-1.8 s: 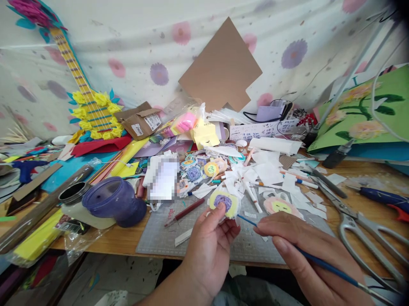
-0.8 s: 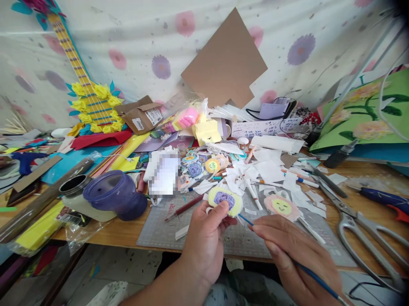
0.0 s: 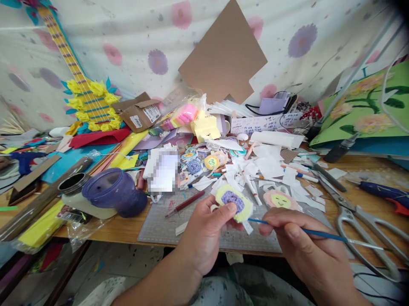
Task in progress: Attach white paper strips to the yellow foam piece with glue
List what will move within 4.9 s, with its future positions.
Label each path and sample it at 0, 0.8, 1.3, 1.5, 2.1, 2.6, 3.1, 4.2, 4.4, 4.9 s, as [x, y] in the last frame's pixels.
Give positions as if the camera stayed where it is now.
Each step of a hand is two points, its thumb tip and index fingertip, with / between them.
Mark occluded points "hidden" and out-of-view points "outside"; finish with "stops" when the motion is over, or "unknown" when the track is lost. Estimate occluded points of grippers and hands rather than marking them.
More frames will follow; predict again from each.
yellow foam piece with purple center: [233, 202] [228, 200] [230, 205] [226, 206] [231, 211] [242, 228] [245, 230] [235, 222] stops
blue paintbrush: [316, 234] [287, 240] [321, 236] [299, 239] [275, 235] [307, 237] [300, 242] [342, 237] [334, 238] [329, 241]
small white paper strip: hidden hidden [261, 224] [261, 224] [255, 222] [264, 217] [268, 221] [250, 211] hidden hidden
left hand: [238, 203]/[238, 198] [241, 208]/[239, 200] [240, 217]/[236, 201] [234, 214]/[233, 202] [237, 215]/[236, 212] [244, 231]/[249, 235] [244, 233]/[247, 232] [238, 225]/[237, 211] [240, 225]/[240, 213] [240, 217]/[237, 215]
right hand: [285, 227]/[273, 222] [248, 221]/[257, 226] [285, 212]/[277, 204] [277, 230]/[276, 226] [268, 230]/[265, 234] [264, 224]/[280, 224] [266, 227]/[268, 227] [313, 230]/[288, 217] [295, 227]/[279, 231] [284, 226]/[272, 235]

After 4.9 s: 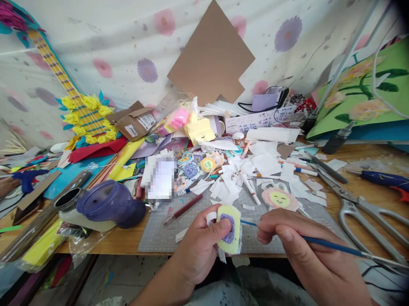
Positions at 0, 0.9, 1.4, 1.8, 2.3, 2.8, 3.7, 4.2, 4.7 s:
yellow foam piece with purple center: [229, 229] [228, 229] [214, 215] [216, 212] [219, 217] [224, 222] [224, 217] [228, 221] [223, 214]
blue paintbrush: [323, 242] [300, 229] [275, 223] [261, 218] [283, 243] [269, 258] [325, 228] [328, 231] [313, 246]
small white paper strip: hidden hidden hidden hidden [229, 204] [237, 211] [231, 198] [238, 204] [232, 198]
small white paper strip: [249, 207] [249, 207] [249, 207] [247, 207] [246, 217] [237, 228] [240, 215] [247, 221] [240, 214]
left hand: [234, 221]/[233, 218] [229, 205]/[230, 219] [215, 195]/[216, 207] [214, 199]/[220, 196] [221, 204]/[219, 212] [226, 207]/[223, 217] [228, 215]/[227, 199] [234, 221]/[233, 210] [232, 212]/[228, 204]
right hand: [278, 228]/[265, 239] [268, 223]/[255, 224] [262, 210]/[256, 210] [254, 209]/[252, 214] [261, 224]/[256, 229] [255, 239]/[237, 231] [300, 223]/[269, 212] [280, 223]/[266, 238] [266, 232]/[250, 228]

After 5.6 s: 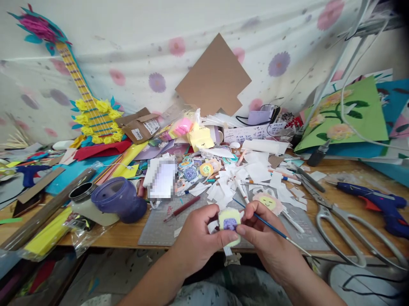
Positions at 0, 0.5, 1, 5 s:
yellow foam piece with purple center: [229, 226] [227, 227] [231, 227] [197, 172]
blue paintbrush: [272, 228] [272, 245] [272, 245] [268, 222]
left hand: [240, 233]/[229, 230] [217, 219]/[216, 217] [182, 199]/[183, 205] [215, 192]/[219, 188]
right hand: [236, 226]/[248, 221] [234, 230]/[248, 227] [237, 229]/[252, 227] [253, 224]/[245, 218]

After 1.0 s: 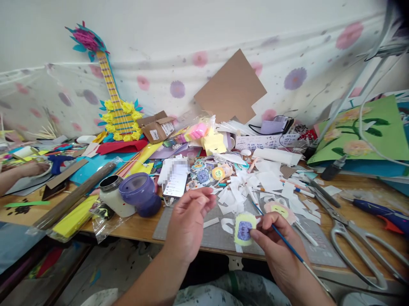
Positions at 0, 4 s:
yellow foam piece with purple center: [245, 229] [213, 174]
blue paintbrush: [291, 247] [284, 228]
left hand: [204, 196]/[205, 201] [230, 194]/[234, 191]
right hand: [253, 231]/[267, 231] [266, 229]/[259, 222]

